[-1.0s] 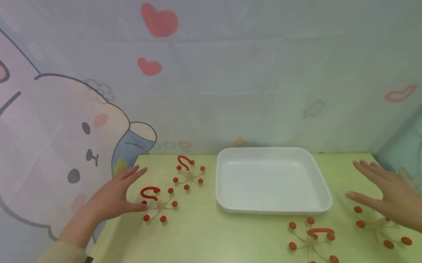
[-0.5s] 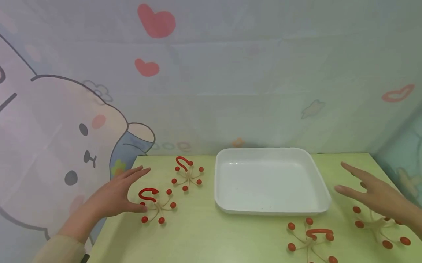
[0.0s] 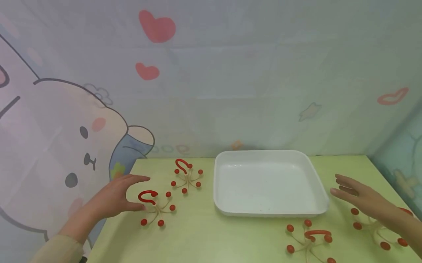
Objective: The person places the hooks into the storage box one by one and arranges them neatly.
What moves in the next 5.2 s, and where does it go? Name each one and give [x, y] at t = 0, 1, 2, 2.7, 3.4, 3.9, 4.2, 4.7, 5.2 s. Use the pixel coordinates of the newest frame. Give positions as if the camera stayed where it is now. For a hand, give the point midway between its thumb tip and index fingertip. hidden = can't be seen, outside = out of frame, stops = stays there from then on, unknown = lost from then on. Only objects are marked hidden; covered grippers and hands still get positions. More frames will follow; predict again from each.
beige multi-prong hanger with red hook: [156, 209] [156, 209] [157, 208] [168, 204] [194, 190] [217, 181] [230, 175] [237, 171] [241, 167]
left hand: [151, 190] [153, 189] [154, 191] [162, 185] [190, 171] [215, 160] [227, 155] [236, 151] [240, 149]
right hand: [326, 180] [323, 186] [315, 191] stops

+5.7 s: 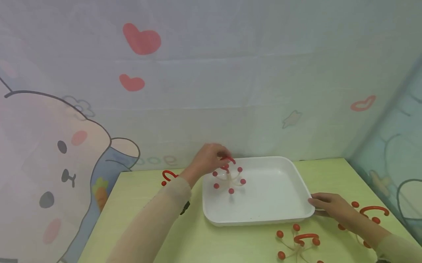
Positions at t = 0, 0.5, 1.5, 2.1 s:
left hand: [228, 159] [226, 163] [225, 160] [219, 158]

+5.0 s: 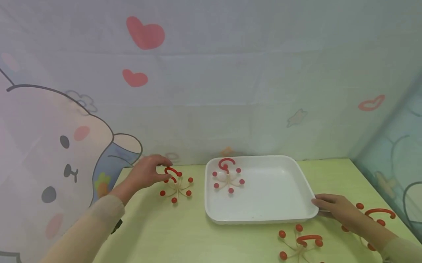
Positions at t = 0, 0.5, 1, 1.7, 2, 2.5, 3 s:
beige multi-prong hanger with red hook: [177, 186] [177, 186] [176, 187] [179, 183] [183, 181] [194, 179] [211, 179]
left hand: [173, 170] [173, 170] [173, 171] [175, 165] [178, 162] [190, 159] [207, 158]

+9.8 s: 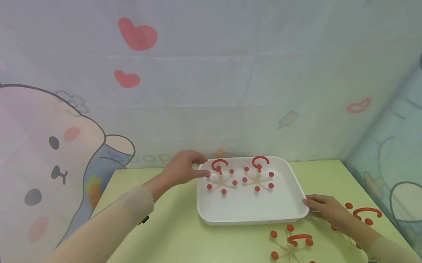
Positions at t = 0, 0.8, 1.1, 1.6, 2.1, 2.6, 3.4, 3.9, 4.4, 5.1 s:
left hand: [207, 166] [195, 180] [194, 187] [197, 195] [200, 199] stops
right hand: [296, 195] [296, 196] [296, 196] [296, 195] [296, 195] [301, 188] [288, 191] [282, 211] [284, 224] [284, 232]

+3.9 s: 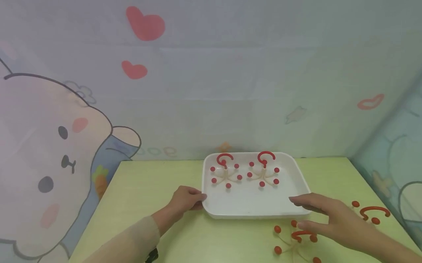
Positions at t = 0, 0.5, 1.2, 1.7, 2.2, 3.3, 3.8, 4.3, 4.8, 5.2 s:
beige multi-prong hanger with red hook: [295, 244] [295, 244] [295, 244] [295, 244] [295, 244] [295, 241] [293, 241] [287, 232] [274, 214] [261, 201]
right hand: [287, 207] [288, 220] [288, 227] [289, 226] [289, 225] [293, 225] [295, 222] [290, 211] [274, 193] [260, 181]

